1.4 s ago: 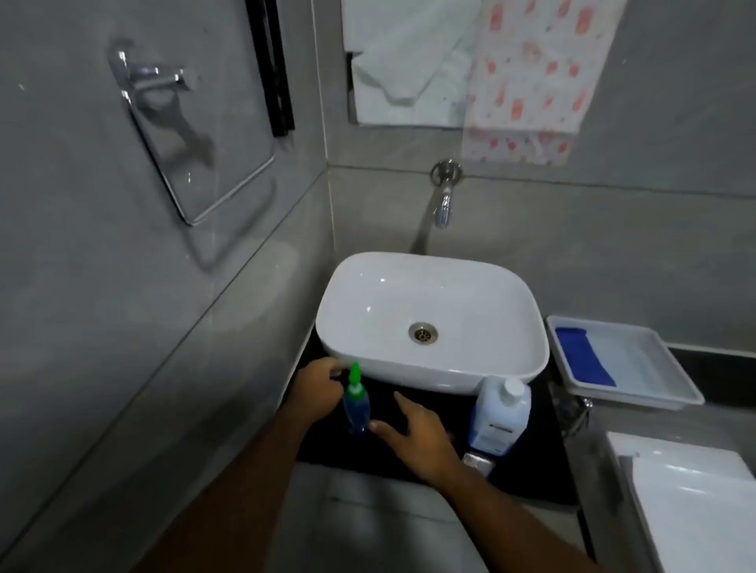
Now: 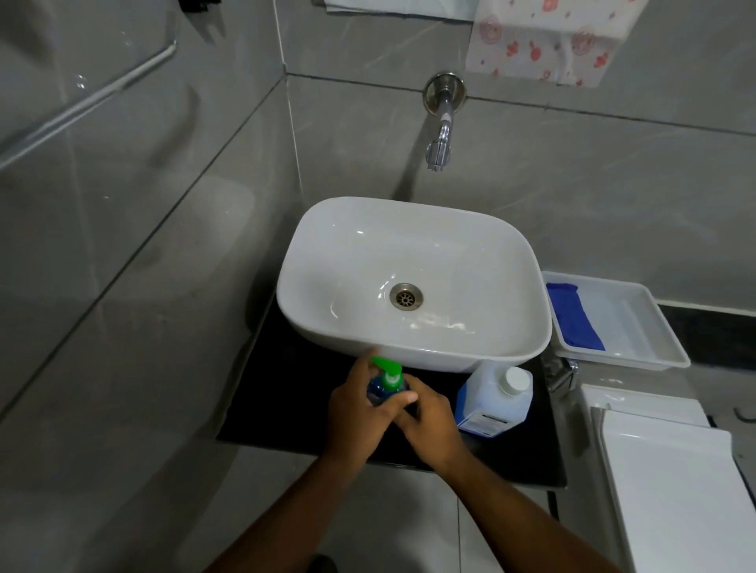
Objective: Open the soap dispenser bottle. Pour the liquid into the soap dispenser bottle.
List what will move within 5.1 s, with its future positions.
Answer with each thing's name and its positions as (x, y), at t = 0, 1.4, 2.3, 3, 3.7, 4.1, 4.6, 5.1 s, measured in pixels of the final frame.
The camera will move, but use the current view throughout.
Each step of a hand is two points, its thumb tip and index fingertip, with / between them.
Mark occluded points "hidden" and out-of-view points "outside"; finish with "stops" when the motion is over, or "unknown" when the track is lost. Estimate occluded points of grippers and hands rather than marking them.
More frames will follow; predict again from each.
green pump cap with tube: (389, 371) (393, 376) (327, 338) (267, 324) (288, 355) (302, 363) stops
large translucent refill bottle: (494, 402) (494, 402) (494, 402) (494, 402) (494, 402) (494, 402) (498, 398) (518, 420)
small white screw lid: (516, 380) (516, 380) (516, 380) (516, 380) (516, 380) (516, 380) (516, 380) (537, 398)
left hand: (415, 397)/(388, 359) (404, 386)/(392, 361) (345, 337)/(336, 333) (285, 317)/(275, 332) (318, 358)/(279, 371) (343, 429)/(323, 450) (513, 397)/(512, 350) (557, 415)/(536, 378)
right hand: (387, 404)/(385, 380) (386, 407)/(383, 380) (380, 408)/(386, 377) (379, 410)/(384, 381) (372, 418)/(383, 383) (415, 458)/(440, 420) (489, 434)/(527, 373) (513, 435)/(535, 388)

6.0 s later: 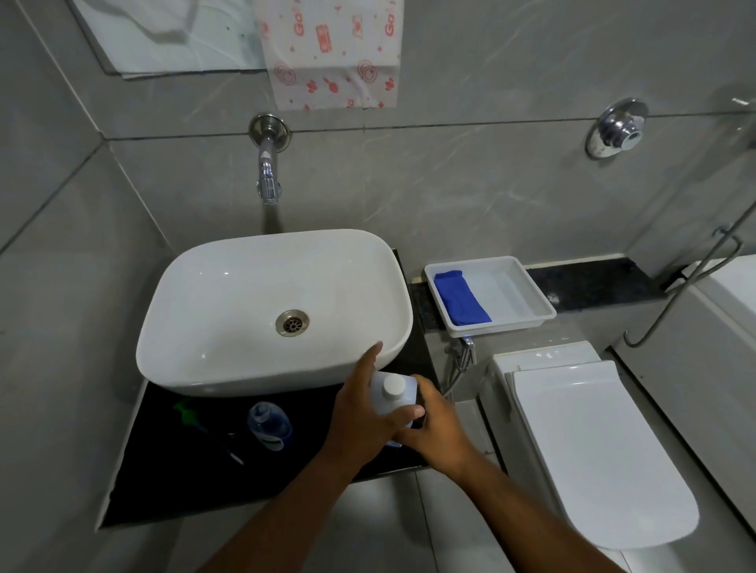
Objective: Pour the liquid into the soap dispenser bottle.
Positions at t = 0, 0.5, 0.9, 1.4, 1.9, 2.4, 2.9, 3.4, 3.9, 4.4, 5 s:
large translucent refill bottle: (395, 403) (403, 405) (455, 424) (470, 426) (369, 409) (342, 421) (328, 407) (324, 406) (322, 402) stops
small white screw lid: (393, 386) (380, 371) (388, 401) (396, 403) hidden hidden hidden hidden hidden hidden hidden
left hand: (421, 409)/(389, 354) (406, 371)/(375, 367) (398, 410)/(387, 388) (406, 417)/(383, 388) (277, 471)/(259, 473) (286, 445)/(270, 411) (288, 446)/(282, 417) stops
right hand: (381, 423)/(396, 377) (381, 427)/(403, 379) (441, 452)/(465, 403) (457, 452)/(486, 402) (355, 440)/(373, 386) (316, 448)/(335, 385) (314, 445)/(313, 380) (316, 438)/(304, 369) (313, 428)/(296, 363) (317, 425)/(293, 361) (319, 422)/(289, 360)

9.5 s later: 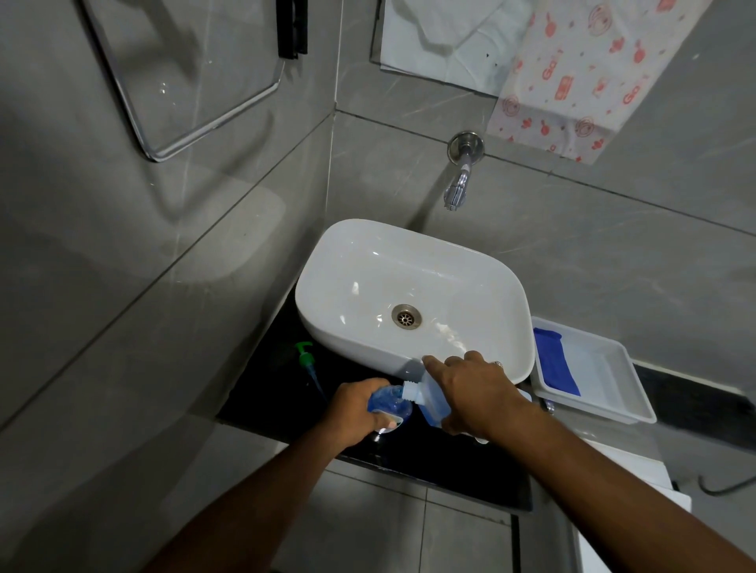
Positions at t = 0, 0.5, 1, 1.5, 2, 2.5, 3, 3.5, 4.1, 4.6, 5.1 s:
green pump cap with tube: (307, 359) (307, 359) (307, 359) (307, 359) (307, 359) (307, 359) (307, 359) (307, 359) (307, 359) (303, 352) (336, 329)
large translucent refill bottle: (430, 397) (430, 397) (429, 397) (429, 397) (429, 398) (429, 399) (466, 431) (519, 447) stops
left hand: (394, 426)/(395, 395) (394, 424)/(395, 394) (394, 425)/(395, 395) (395, 426)/(396, 395) (397, 426)/(396, 394) (396, 425)/(395, 392) (398, 428)/(395, 400) (396, 430)/(402, 398) (391, 429)/(395, 385) (322, 359)/(292, 359) (340, 337)/(336, 334)
right hand: (445, 417)/(426, 351) (444, 417)/(426, 353) (443, 417)/(426, 353) (445, 417)/(425, 354) (444, 418)/(426, 355) (445, 421)/(428, 358) (456, 447)/(469, 400) (505, 469)/(540, 429) (388, 418)/(401, 377) (390, 419)/(397, 384) (389, 417)/(396, 382)

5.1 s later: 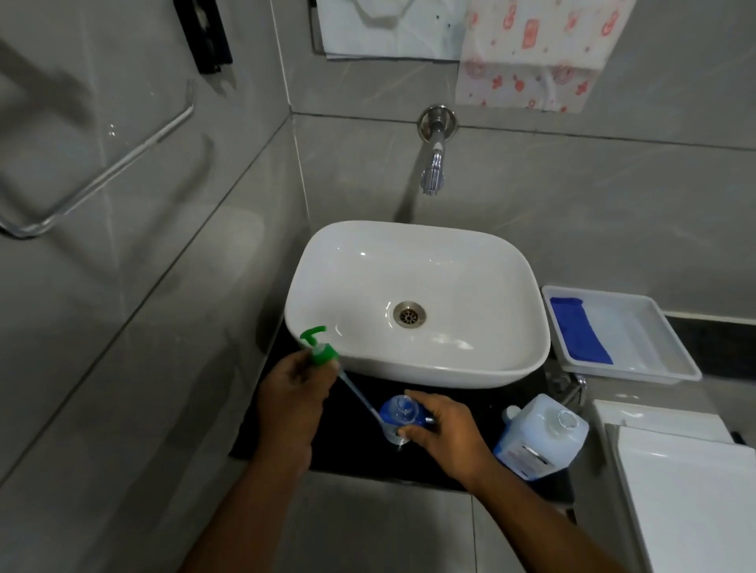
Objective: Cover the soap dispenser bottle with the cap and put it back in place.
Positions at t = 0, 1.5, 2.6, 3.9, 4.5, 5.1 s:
green pump cap with tube: (324, 353) (414, 400) stops
left hand: (330, 360)/(326, 357) (419, 413)/(397, 404) (416, 412)/(409, 392) (413, 418)/(402, 380) (418, 410)/(406, 405) (412, 416)/(407, 395)
right hand: (401, 432)/(403, 392) (401, 429)/(398, 408) (401, 429)/(400, 404) (397, 426)/(394, 398) (401, 433)/(399, 405) (421, 440)/(419, 395)

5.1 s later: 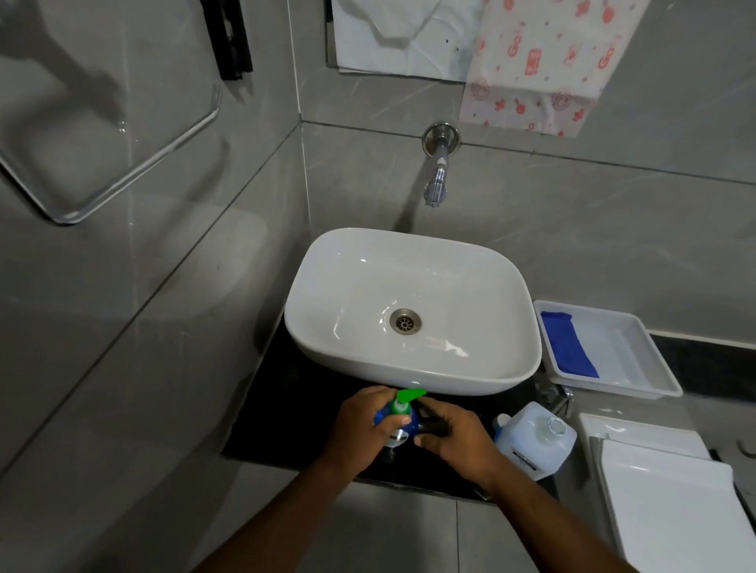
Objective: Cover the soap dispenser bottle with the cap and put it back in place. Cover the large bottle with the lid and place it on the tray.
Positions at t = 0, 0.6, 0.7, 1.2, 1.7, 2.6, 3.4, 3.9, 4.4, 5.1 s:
small blue soap dispenser bottle: (397, 425) (396, 425) (394, 425) (392, 422) (398, 423) (375, 421) (257, 415) (255, 406) stops
green pump cap with tube: (405, 401) (406, 403) (406, 404) (400, 406) (400, 412) (380, 403) (247, 388) stops
large translucent refill bottle: (535, 441) (535, 441) (535, 441) (535, 441) (535, 441) (535, 441) (535, 441) (535, 441) (535, 441) (624, 466)
small white screw lid: (502, 421) (502, 421) (502, 421) (502, 421) (502, 421) (502, 421) (502, 421) (502, 421) (505, 428) (509, 440)
left hand: (408, 418)/(403, 397) (396, 460)/(395, 405) (400, 453)/(403, 399) (389, 439)/(394, 403) (393, 444)/(400, 413) (341, 455)/(353, 412) (244, 439)/(251, 413) (385, 460)/(394, 442) (493, 436)/(501, 423) (520, 443)/(507, 432)
right hand: (415, 443)/(414, 398) (407, 441)/(405, 390) (397, 443)/(400, 399) (415, 409)/(402, 378) (413, 414)/(389, 404) (378, 444)/(376, 407) (253, 418)/(264, 395) (416, 457)/(430, 431) (527, 482)/(578, 429) (566, 486)/(598, 445)

